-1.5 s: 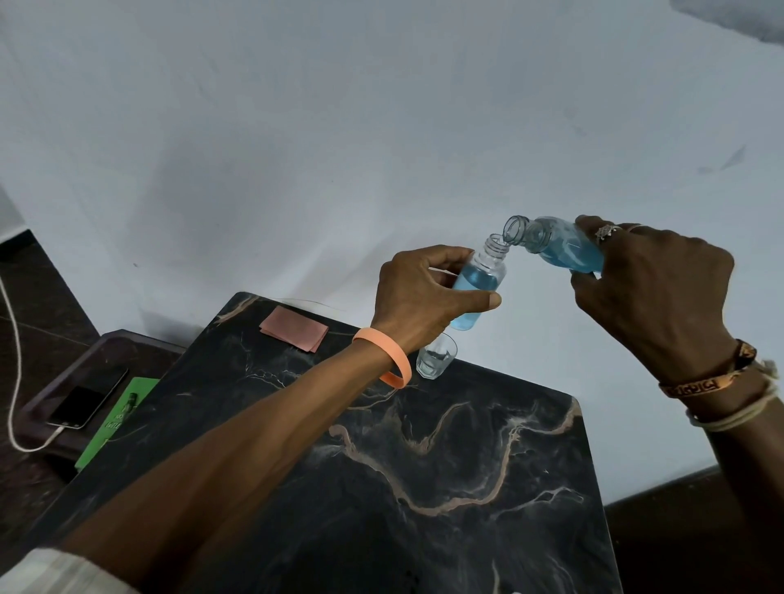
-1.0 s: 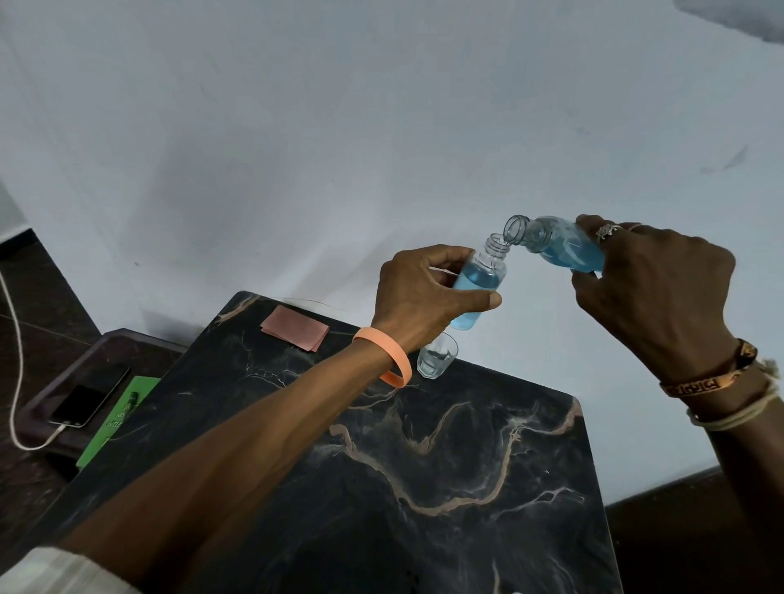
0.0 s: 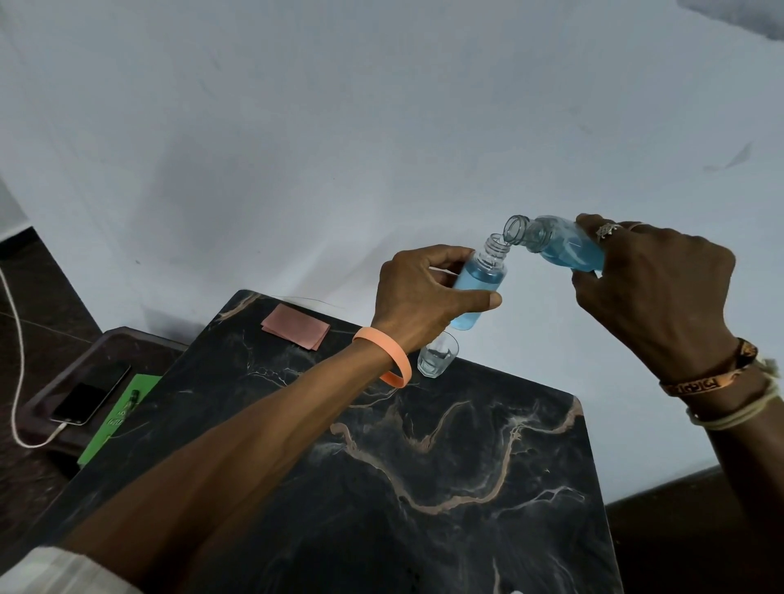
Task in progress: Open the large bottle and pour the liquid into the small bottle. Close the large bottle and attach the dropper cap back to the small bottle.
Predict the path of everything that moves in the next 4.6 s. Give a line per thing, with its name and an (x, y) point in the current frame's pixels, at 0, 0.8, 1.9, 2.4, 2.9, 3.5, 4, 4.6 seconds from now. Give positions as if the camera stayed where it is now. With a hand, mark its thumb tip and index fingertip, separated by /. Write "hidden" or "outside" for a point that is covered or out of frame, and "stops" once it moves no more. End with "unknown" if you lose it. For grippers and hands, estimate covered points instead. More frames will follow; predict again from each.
large Listerine mouthwash bottle: (572, 244) (571, 245) (570, 245) (562, 263) (549, 276) (401, 432) (384, 446) (386, 453)
small clear bottle: (479, 282) (479, 283) (478, 283) (476, 283) (471, 289) (366, 412) (350, 432) (355, 446)
left hand: (497, 293)/(474, 257) (496, 294)/(474, 256) (497, 296)/(476, 257) (494, 298)/(473, 259) (487, 306)/(467, 268) (374, 433)/(366, 399) (358, 457)/(350, 426) (358, 469)/(354, 434)
right hand: (596, 266)/(595, 222) (596, 266)/(593, 225) (596, 265)/(592, 223) (566, 280)/(574, 242) (544, 297)/(553, 264) (388, 442)/(402, 432) (372, 461)/(386, 453) (375, 464)/(387, 453)

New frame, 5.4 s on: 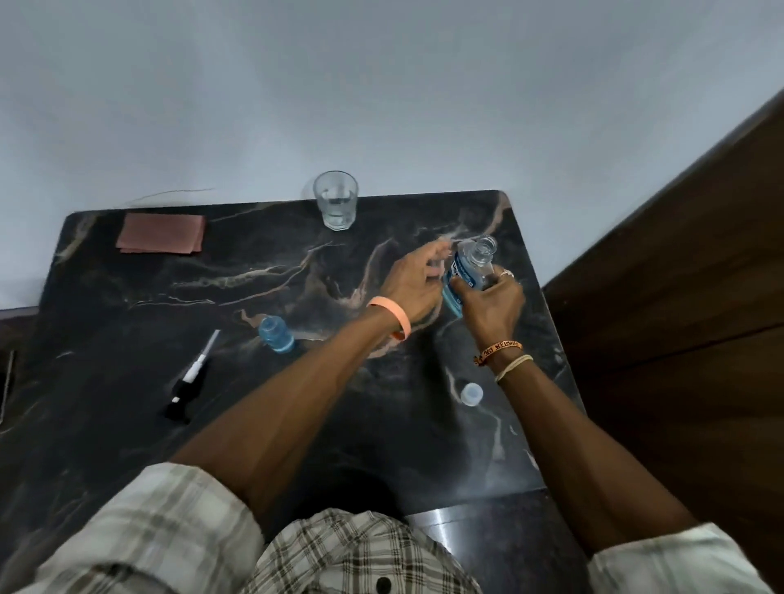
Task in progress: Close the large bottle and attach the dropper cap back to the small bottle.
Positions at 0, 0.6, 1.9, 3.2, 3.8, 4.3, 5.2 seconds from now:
large Listerine mouthwash bottle: (467, 274) (478, 305) stops
white bottle cap: (472, 394) (472, 394) (498, 284) stops
left hand: (436, 286)/(448, 247) (449, 329)/(464, 287) (496, 322)/(484, 287) (495, 318)/(482, 282) (497, 319)/(485, 287) (494, 317)/(482, 282) (498, 320)/(473, 274)
right hand: (452, 278)/(467, 271) (462, 314)/(482, 302) (479, 288)/(478, 273) (483, 299)/(488, 275) (481, 293)/(484, 271) (484, 303)/(491, 262) (486, 294)/(483, 270)

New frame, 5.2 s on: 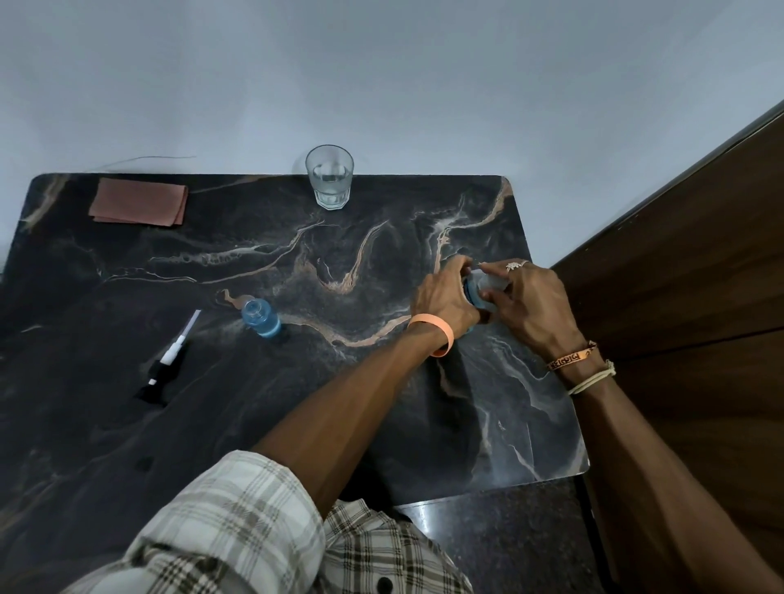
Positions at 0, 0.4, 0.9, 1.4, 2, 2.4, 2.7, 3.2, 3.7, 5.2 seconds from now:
black dropper cap with white tube: (167, 361) (167, 361) (167, 361) (167, 361) (167, 361) (153, 367) (147, 358) (133, 253) (205, 205) (230, 280)
left hand: (495, 315)/(471, 265) (495, 314)/(471, 263) (494, 312)/(472, 267) (486, 327)/(462, 271) (144, 320)/(130, 303) (164, 387)/(155, 364) (152, 376)/(146, 357) (152, 260)/(138, 234) (215, 213)/(199, 199) (245, 299)/(232, 278)
right hand: (484, 287)/(482, 261) (484, 286)/(483, 262) (479, 284)/(480, 266) (476, 288)/(479, 268) (219, 368)/(218, 341) (156, 380)/(158, 362) (169, 374)/(159, 354) (165, 260)/(158, 228) (218, 242)/(215, 233) (237, 309)/(234, 301)

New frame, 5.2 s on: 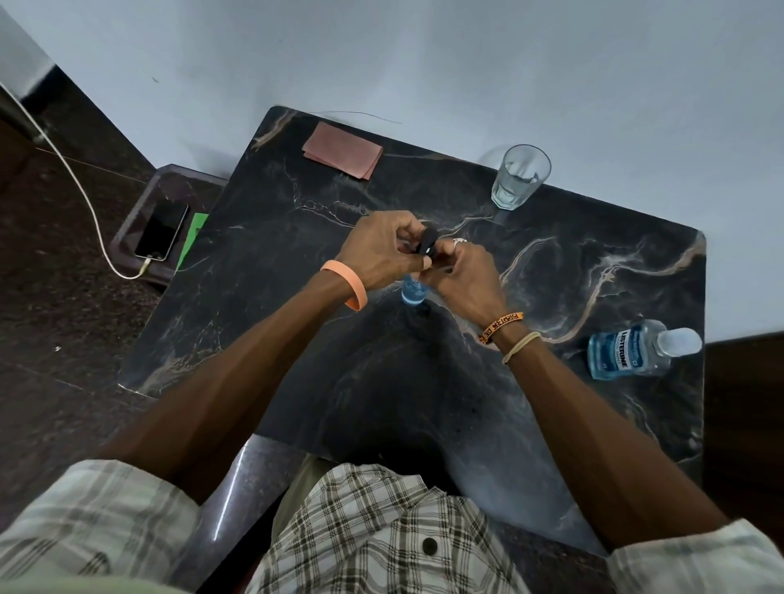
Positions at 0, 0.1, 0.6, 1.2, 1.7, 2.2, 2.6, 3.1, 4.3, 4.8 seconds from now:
black dropper cap with white tube: (426, 246) (427, 252) (419, 268) (419, 267) (420, 265) (420, 263) (417, 242) (421, 256) stops
left hand: (428, 267)/(424, 244) (427, 272)/(427, 252) (413, 289)/(417, 253) (430, 289)/(418, 273) (428, 283)/(425, 263) (426, 281)/(421, 261) (425, 268)/(418, 244) (419, 281)/(425, 257) (434, 283)/(430, 252) (429, 287)/(434, 241)
right hand: (416, 273)/(418, 265) (412, 275)/(416, 265) (413, 293)/(424, 261) (413, 296)/(418, 278) (415, 295)/(421, 281) (411, 297)/(420, 275) (407, 298)/(421, 267) (408, 293)/(418, 276) (410, 294)/(423, 266) (410, 294)/(418, 272)

